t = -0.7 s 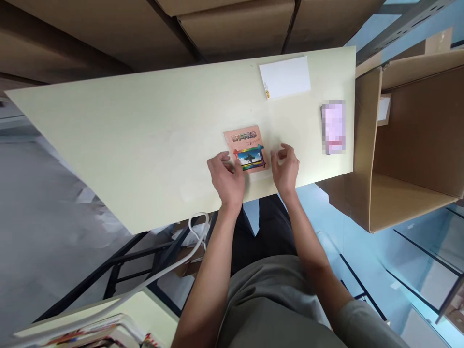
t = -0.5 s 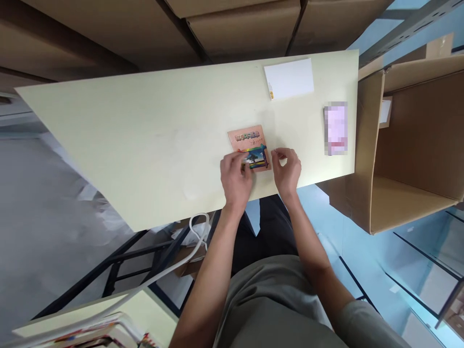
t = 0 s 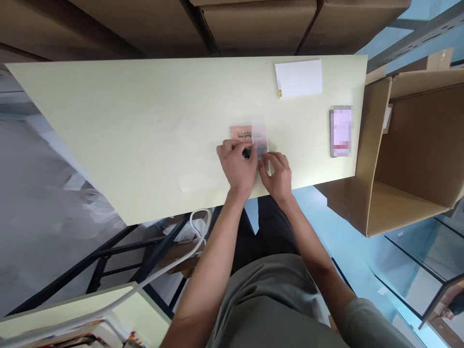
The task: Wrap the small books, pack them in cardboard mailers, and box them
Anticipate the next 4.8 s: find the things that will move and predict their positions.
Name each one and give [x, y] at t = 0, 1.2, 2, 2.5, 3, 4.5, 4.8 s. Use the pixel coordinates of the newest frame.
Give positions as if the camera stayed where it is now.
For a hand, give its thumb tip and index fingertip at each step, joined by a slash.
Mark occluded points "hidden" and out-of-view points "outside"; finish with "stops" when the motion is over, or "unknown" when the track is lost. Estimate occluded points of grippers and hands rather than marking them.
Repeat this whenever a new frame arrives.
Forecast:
small pink picture book: [248, 145] [216, 151] [218, 154] [180, 160] [167, 162] [48, 141] [48, 141]
translucent wrapping sheet: [221, 151] [208, 146] [210, 152] [176, 158] [170, 159] [47, 138] [47, 138]
left hand: [253, 145]/[253, 149] [209, 152]/[208, 147] [200, 163]/[201, 157] [174, 157]/[191, 162] [151, 165]/[165, 169] [68, 279]/[44, 266] outside
right hand: [261, 162]/[258, 155] [229, 165]/[228, 151] [237, 158]/[236, 149] [187, 177]/[182, 165] [198, 166]/[197, 163] [115, 218]/[112, 197] outside/[30, 332]

